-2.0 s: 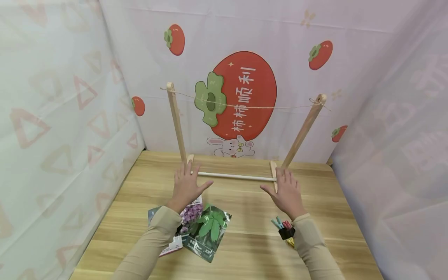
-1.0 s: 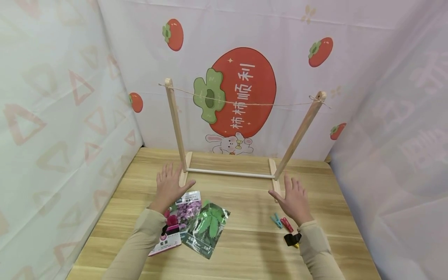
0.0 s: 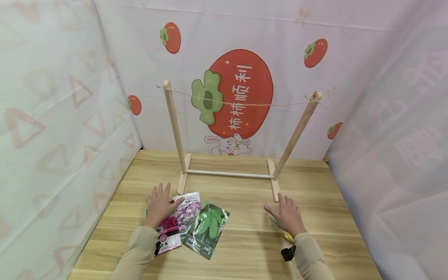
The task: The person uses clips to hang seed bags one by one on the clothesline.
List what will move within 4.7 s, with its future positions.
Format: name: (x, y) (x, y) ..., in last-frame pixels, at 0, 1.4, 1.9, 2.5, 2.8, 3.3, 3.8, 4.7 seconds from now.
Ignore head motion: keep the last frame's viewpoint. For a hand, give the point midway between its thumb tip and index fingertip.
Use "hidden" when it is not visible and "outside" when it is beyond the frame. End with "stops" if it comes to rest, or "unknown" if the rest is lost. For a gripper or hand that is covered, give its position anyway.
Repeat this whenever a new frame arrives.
left hand: (175, 192) (163, 208) (161, 212) (155, 214) (154, 215) (149, 215) (147, 219) (147, 214)
right hand: (274, 201) (271, 214) (274, 217) stops

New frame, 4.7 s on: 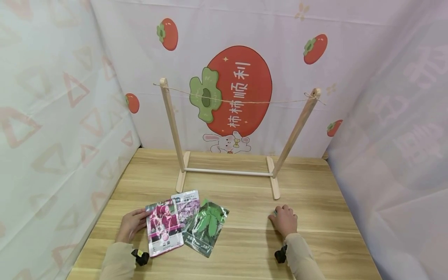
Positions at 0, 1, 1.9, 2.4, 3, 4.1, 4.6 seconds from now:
magenta flower seed packet: (165, 228) (161, 222) (159, 212) (160, 208) (161, 202) (163, 181) (164, 171)
blue clothespin: (274, 213) (275, 211) (277, 206) (276, 200) (275, 194) (276, 169) (272, 160)
left hand: (146, 213) (145, 208) (141, 199) (142, 195) (143, 188) (145, 167) (145, 156)
right hand: (274, 215) (273, 213) (274, 206) (272, 202) (271, 196) (275, 169) (272, 160)

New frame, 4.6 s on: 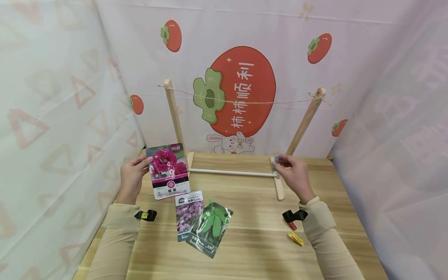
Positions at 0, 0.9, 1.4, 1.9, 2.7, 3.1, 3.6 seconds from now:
magenta flower seed packet: (168, 171) (171, 159) (174, 150) (181, 144) (191, 137) (193, 135) (195, 132)
blue clothespin: (277, 160) (268, 147) (262, 136) (252, 123) (239, 108) (229, 100) (216, 92)
left hand: (149, 156) (152, 142) (154, 134) (162, 127) (174, 119) (176, 117) (178, 114)
right hand: (276, 161) (270, 146) (263, 133) (253, 121) (241, 104) (229, 96) (217, 88)

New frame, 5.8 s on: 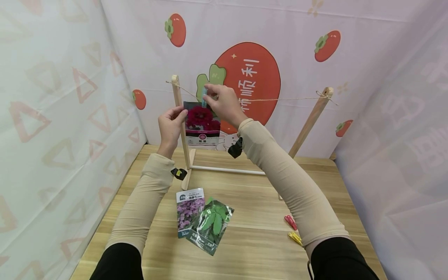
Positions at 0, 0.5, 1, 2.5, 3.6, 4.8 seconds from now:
left hand: (185, 108) (185, 109) (184, 105) (189, 118) (191, 137) (187, 164)
right hand: (202, 90) (204, 91) (207, 89) (226, 115) (240, 141) (267, 170)

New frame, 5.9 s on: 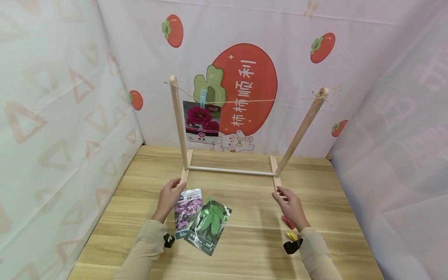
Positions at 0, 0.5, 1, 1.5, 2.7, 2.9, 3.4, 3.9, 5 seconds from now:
purple flower seed packet: (188, 212) (188, 212) (188, 212) (189, 212) (188, 212) (187, 212) (187, 212) (188, 211) (179, 203)
red clothespin: (288, 222) (288, 222) (288, 222) (288, 222) (287, 217) (286, 219) (285, 216) (285, 216) (289, 212)
left hand: (182, 182) (179, 188) (179, 192) (180, 195) (178, 199) (176, 198) (177, 199) (178, 198) (167, 186)
right hand: (276, 191) (281, 197) (285, 203) (288, 212) (287, 221) (286, 225) (283, 222) (283, 225) (285, 216)

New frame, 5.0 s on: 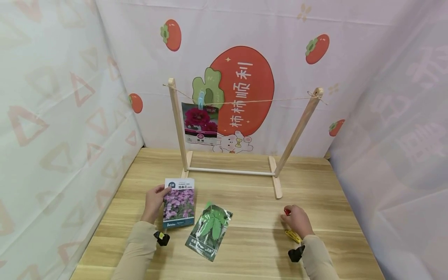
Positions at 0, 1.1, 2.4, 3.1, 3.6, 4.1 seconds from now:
purple flower seed packet: (179, 203) (182, 198) (182, 188) (187, 179) (192, 172) (194, 167)
red clothespin: (287, 211) (285, 199) (285, 179) (285, 172) (285, 167) (283, 160)
left hand: (168, 187) (169, 184) (168, 175) (173, 166) (178, 159) (180, 155)
right hand: (284, 215) (280, 200) (280, 178) (280, 173) (280, 166) (280, 160)

